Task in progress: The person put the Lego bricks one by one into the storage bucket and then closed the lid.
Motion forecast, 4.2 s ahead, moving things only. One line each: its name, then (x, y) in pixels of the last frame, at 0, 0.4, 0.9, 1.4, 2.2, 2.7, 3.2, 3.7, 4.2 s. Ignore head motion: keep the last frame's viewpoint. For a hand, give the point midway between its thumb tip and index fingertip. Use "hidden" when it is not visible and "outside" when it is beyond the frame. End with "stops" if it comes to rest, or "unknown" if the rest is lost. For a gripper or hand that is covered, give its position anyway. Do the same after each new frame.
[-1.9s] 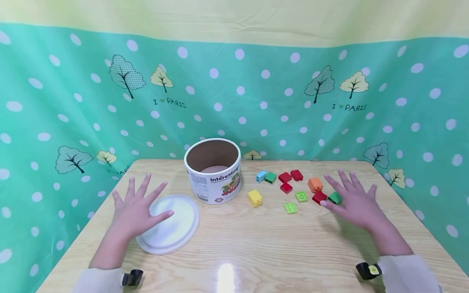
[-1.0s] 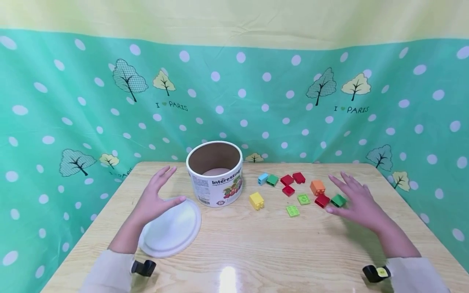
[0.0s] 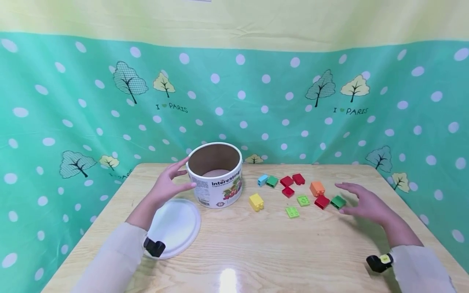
dark green Lego brick: (338, 203) (338, 203) (338, 203) (336, 204) (336, 199) (330, 185) (319, 177) (311, 172) (299, 165)
right hand: (337, 199) (336, 202) (336, 206) (337, 206) (336, 202) (330, 186) (321, 178) (312, 173) (300, 167)

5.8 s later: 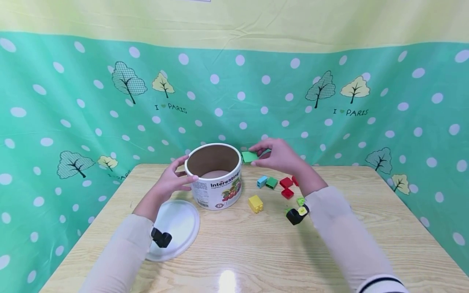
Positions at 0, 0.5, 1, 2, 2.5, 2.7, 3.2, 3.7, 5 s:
dark green Lego brick: (249, 157) (232, 156) (223, 155) hidden hidden hidden hidden hidden hidden
right hand: (247, 158) (230, 157) (220, 156) (224, 154) (235, 161) (239, 166) (245, 180) (249, 191) (250, 203)

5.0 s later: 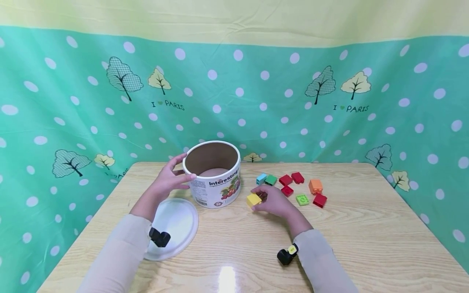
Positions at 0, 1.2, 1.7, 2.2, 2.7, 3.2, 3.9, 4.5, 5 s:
yellow Lego brick: (254, 201) (250, 191) (248, 186) (244, 178) (242, 173) (240, 168) (232, 161) (225, 154) (221, 146)
right hand: (249, 201) (247, 191) (245, 187) (242, 178) (240, 173) (237, 168) (231, 161) (221, 153) (218, 145)

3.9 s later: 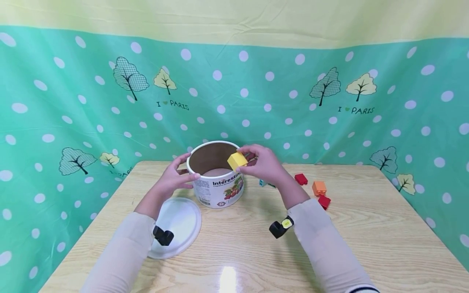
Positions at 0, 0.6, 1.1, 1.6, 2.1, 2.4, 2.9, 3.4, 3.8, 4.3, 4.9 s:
yellow Lego brick: (237, 161) (229, 154) (225, 146) (224, 146) (220, 168) stops
right hand: (235, 161) (225, 153) (222, 145) (220, 143) (221, 143) (224, 144) (233, 148) (240, 154) (244, 162) (252, 173) (269, 184)

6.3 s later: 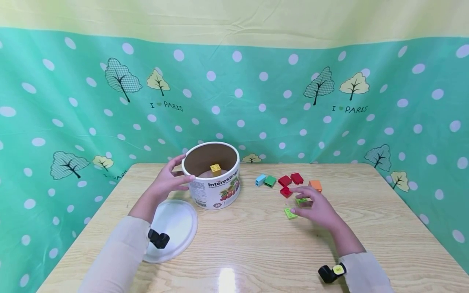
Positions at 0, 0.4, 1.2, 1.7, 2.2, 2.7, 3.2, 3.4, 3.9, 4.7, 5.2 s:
lime green flat Lego brick: (291, 212) (291, 212) (289, 212) (288, 208) (287, 204) (284, 192) (276, 184) (271, 180) (261, 168) (245, 152) (234, 150)
right hand: (289, 202) (289, 208) (287, 214) (286, 211) (285, 207) (282, 195) (274, 187) (270, 183) (258, 171) (242, 154) (230, 151)

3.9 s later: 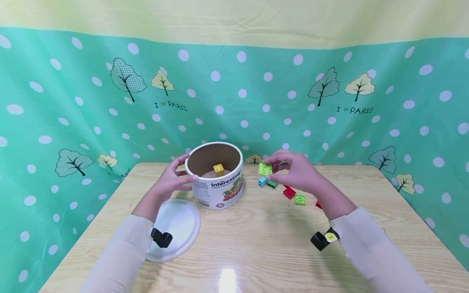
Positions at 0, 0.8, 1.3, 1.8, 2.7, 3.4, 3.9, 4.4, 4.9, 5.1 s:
lime green flat Lego brick: (265, 169) (249, 153) (238, 150) (226, 150) (218, 150) hidden hidden hidden hidden hidden
right hand: (262, 172) (245, 155) (234, 152) (222, 151) (215, 150) (215, 150) (220, 152) (229, 159) (240, 167) (245, 172)

